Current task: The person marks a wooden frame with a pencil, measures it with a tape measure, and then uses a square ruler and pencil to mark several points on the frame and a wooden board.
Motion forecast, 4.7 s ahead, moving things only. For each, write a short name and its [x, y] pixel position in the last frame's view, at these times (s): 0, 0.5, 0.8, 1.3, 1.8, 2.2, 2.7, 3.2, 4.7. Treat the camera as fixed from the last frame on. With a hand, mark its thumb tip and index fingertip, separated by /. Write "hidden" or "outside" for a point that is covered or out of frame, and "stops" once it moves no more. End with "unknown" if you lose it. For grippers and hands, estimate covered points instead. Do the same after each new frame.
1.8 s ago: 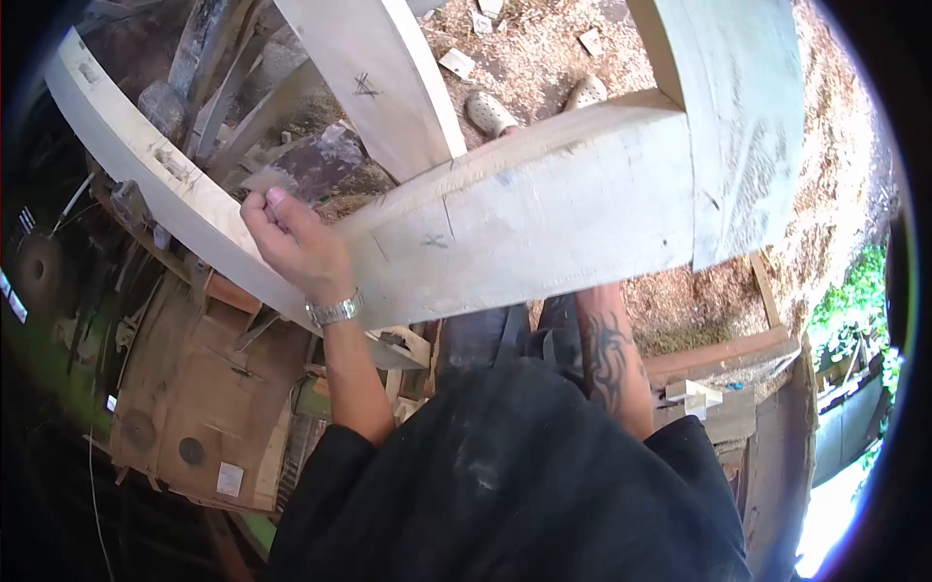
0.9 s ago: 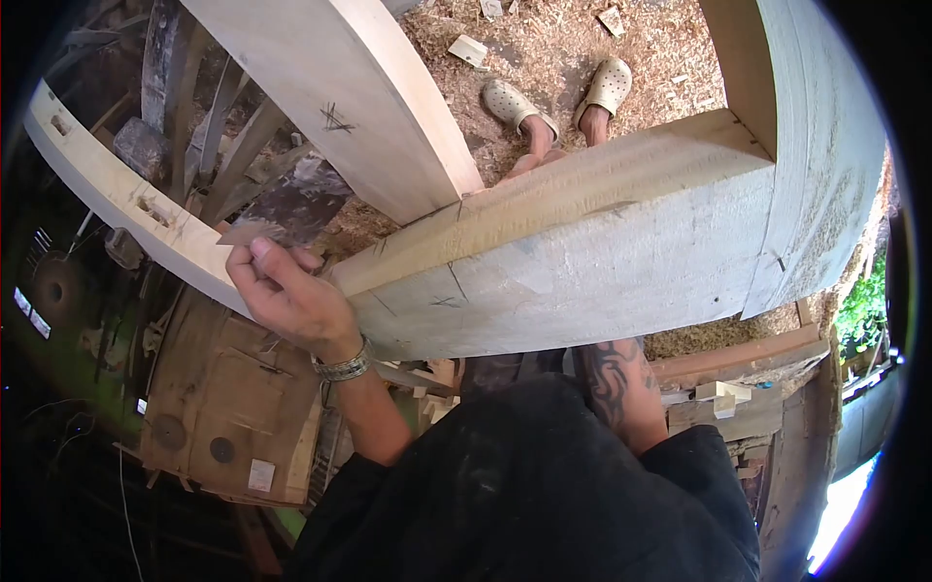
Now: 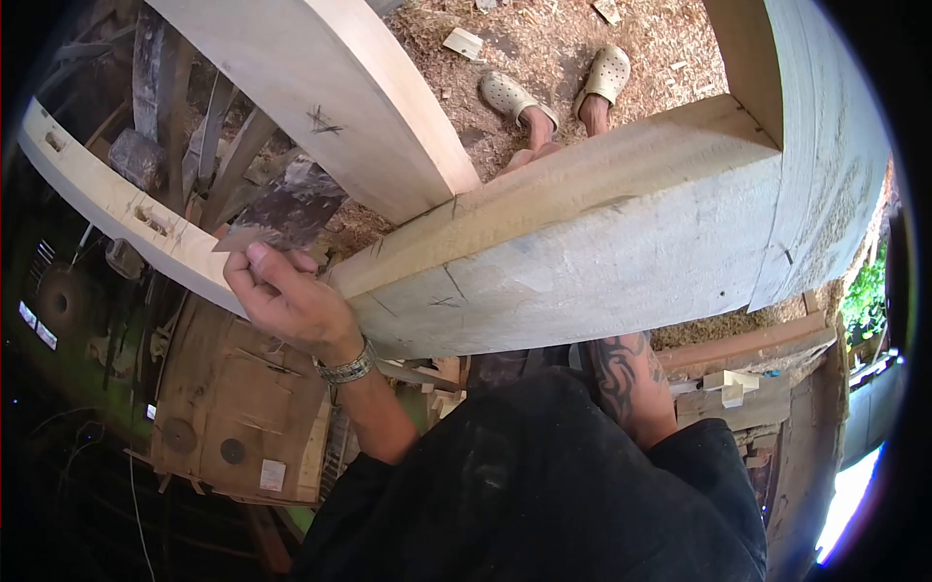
dark square metal plate: [285, 210] [283, 209] [284, 209] [282, 213] [281, 211] [301, 179] [297, 162] [360, 253] [404, 344]
left hand: [250, 244]/[263, 239] [252, 241]/[263, 238] [251, 243]/[261, 237] [251, 241]/[262, 238] [253, 244]/[265, 239] [257, 247]/[264, 238] [253, 238]/[241, 233] [290, 339]/[292, 296] [445, 419]/[452, 401]
right hand: [561, 173]/[540, 163] [566, 170]/[543, 160] [561, 165]/[538, 155] [568, 165]/[544, 154] [576, 162]/[552, 151] [658, 206]/[644, 195] [765, 356]/[747, 340] [798, 373]/[784, 335] [704, 376]/[694, 356]

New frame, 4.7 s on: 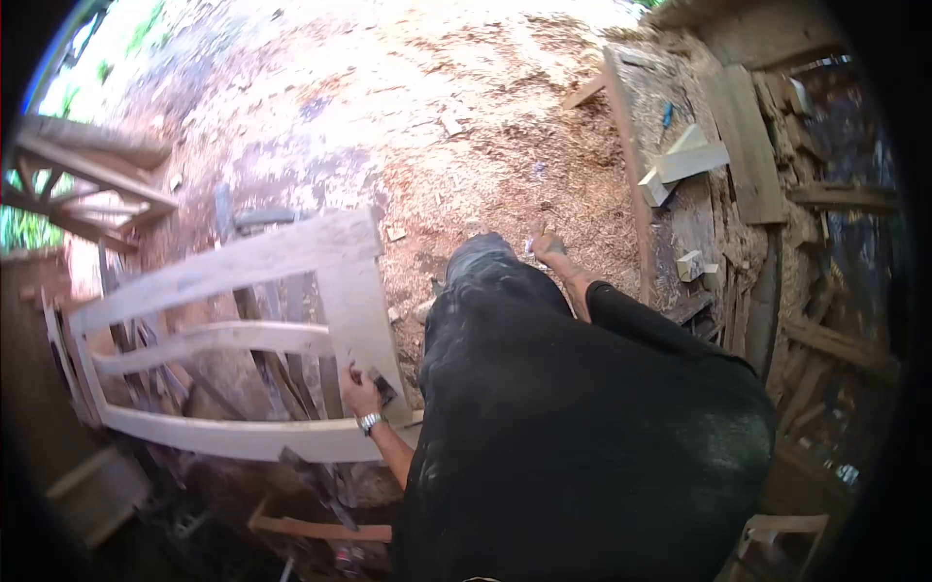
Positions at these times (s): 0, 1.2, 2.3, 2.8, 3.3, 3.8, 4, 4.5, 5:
yellow pencil: hidden hidden hidden [182, 79] [124, 207] hidden hidden hidden [132, 334]
short pale wooden board: [692, 162] [685, 131] outside [137, 130] [72, 239] [48, 273] [73, 291] [90, 326] [118, 404]
left hand: [366, 374]/[358, 365] [417, 236]/[413, 239] [291, 92]/[294, 95] [243, 156]/[244, 159] [175, 218]/[180, 225] [124, 261]/[129, 268] [135, 274]/[151, 282] [156, 310]/[159, 312] [172, 382]/[175, 379]
right hand: [523, 237]/[530, 241] [663, 144]/[662, 158] outside [194, 74]/[183, 87] [126, 187]/[138, 203] [105, 223]/[116, 232] [122, 241]/[124, 261] [115, 267]/[115, 275] [131, 329]/[133, 335]

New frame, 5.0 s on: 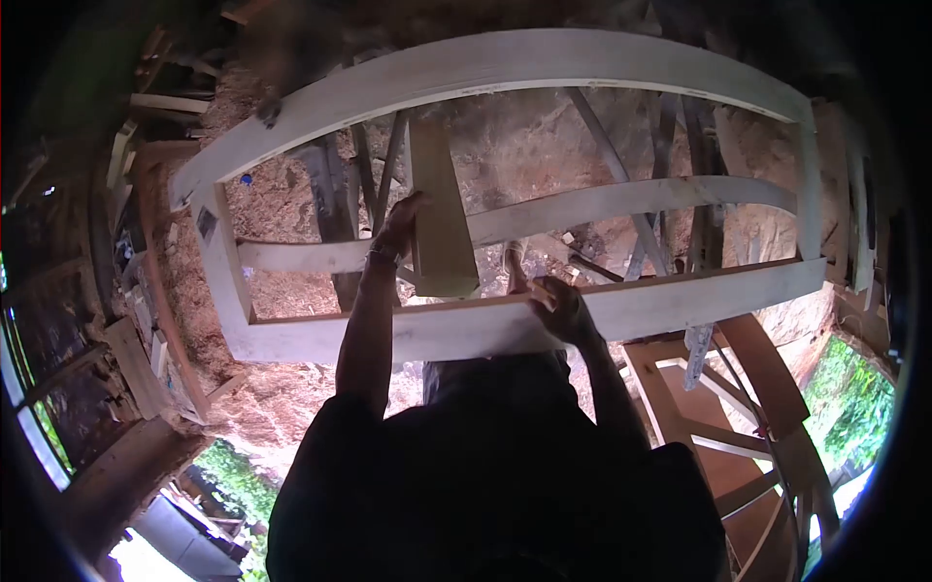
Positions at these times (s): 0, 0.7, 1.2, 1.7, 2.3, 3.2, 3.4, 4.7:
yellow pencil: [539, 290] [575, 234] [573, 227] [525, 123] [502, 110] [507, 114] [504, 119] [480, 152]
short pale wooden board: [441, 207] [480, 152] [486, 151] [485, 148] [486, 149] [491, 155] [490, 155] [457, 157]
left hand: [428, 199]/[437, 199] [468, 138]/[474, 133] [481, 153]/[487, 137] [481, 170]/[487, 141] [481, 170]/[483, 139] [484, 169]/[486, 140] [485, 168]/[486, 141] [479, 179]/[476, 170]
right hand: [533, 301]/[540, 286] [574, 235]/[571, 223] [568, 229]/[564, 217] [522, 131]/[526, 130] [494, 116]/[497, 120] [502, 113]/[502, 120] [501, 113]/[501, 121] [497, 173]/[495, 156]

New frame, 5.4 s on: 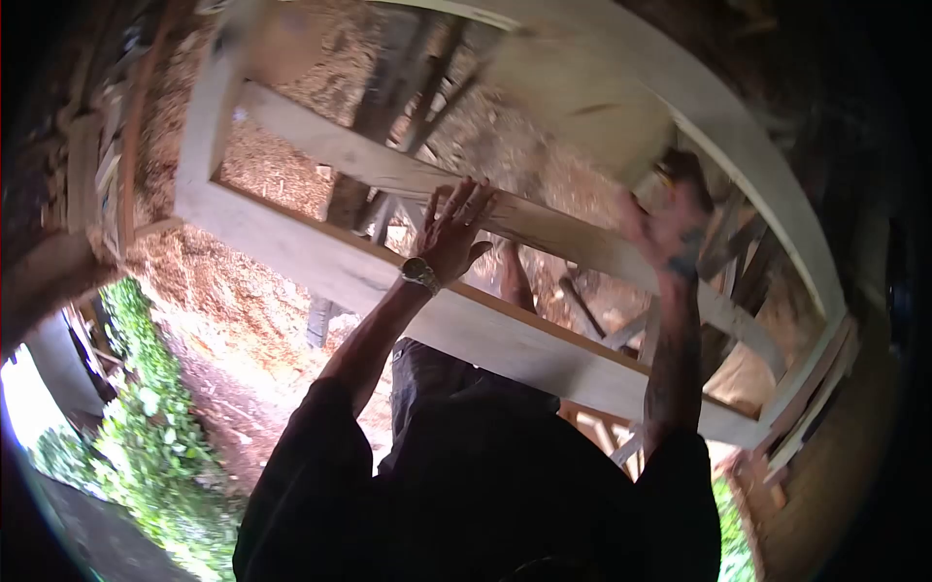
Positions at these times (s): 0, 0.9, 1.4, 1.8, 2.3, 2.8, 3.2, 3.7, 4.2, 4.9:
yellow pencil: [663, 178] [345, 491] [225, 410] [122, 344] [72, 231] [116, 141] [156, 218] hidden hidden hidden
short pale wooden board: [582, 105] [277, 441] [210, 382] [119, 332] [77, 233] [101, 142] [109, 111] stops
left hand: [487, 239]/[489, 190] [337, 440]/[337, 436] [300, 406]/[309, 407] [151, 352]/[150, 344] [91, 256]/[103, 247] [97, 142]/[109, 142] [111, 105]/[119, 106] [127, 118]/[127, 125] [165, 57]/[162, 63] outside
right hand: [629, 184]/[648, 151] [302, 456]/[316, 430] [208, 381]/[219, 368] [124, 335]/[129, 333] [71, 243]/[75, 234] [114, 148]/[118, 146] [151, 215]/[156, 222] [153, 177]/[159, 178] [166, 226]/[175, 219] [131, 190]/[134, 185]

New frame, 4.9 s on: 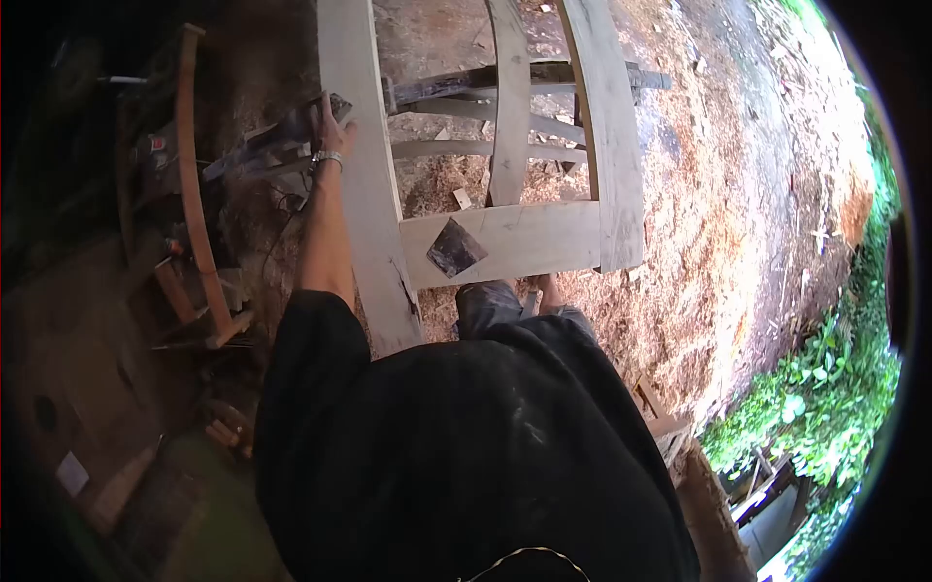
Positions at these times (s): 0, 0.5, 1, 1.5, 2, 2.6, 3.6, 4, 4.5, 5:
yellow pencil: hidden hidden [741, 266] [760, 208] [742, 134] hidden [507, 136] [457, 106] [383, 84] hidden
tape measure with green blade: [335, 109] [377, 161] [678, 264] [745, 217] [737, 150] [677, 77] [505, 132] [455, 109] [391, 87] [404, 91]
left hand: [351, 120]/[324, 94] [399, 149]/[381, 153] [663, 244]/[671, 247] [732, 199]/[743, 198] [718, 132]/[719, 131] [660, 82]/[655, 79] [511, 138]/[507, 139] [451, 183]/[444, 183] [401, 214]/[394, 218] [404, 220]/[397, 219]
right hand: [632, 369]/[625, 372] [647, 366]/[640, 371] [736, 265]/[733, 272] [757, 207]/[750, 207] [745, 147]/[731, 147] [681, 86]/[663, 90] [515, 135]/[501, 132] [461, 111]/[455, 99] [385, 83]/[380, 78] [380, 87]/[374, 77]

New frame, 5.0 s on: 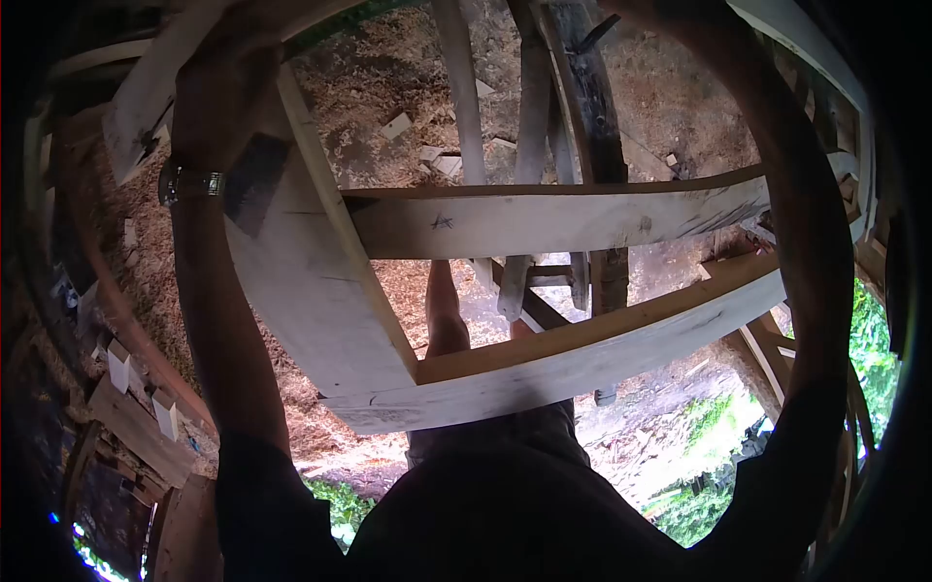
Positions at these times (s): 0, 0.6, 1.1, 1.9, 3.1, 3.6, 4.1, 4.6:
yellow pencil: hidden hidden [729, 35] [757, 52] hidden hidden hidden [642, 323]
tape measure with green blade: [619, 9] [614, 21] [764, 64] [788, 59] hidden hidden [642, 10] [661, 311]
left hand: [272, 52]/[273, 37] [273, 47]/[274, 31] outside outside unknown
right hand: outside outside [737, 43]/[743, 46] [756, 38]/[764, 39] unknown

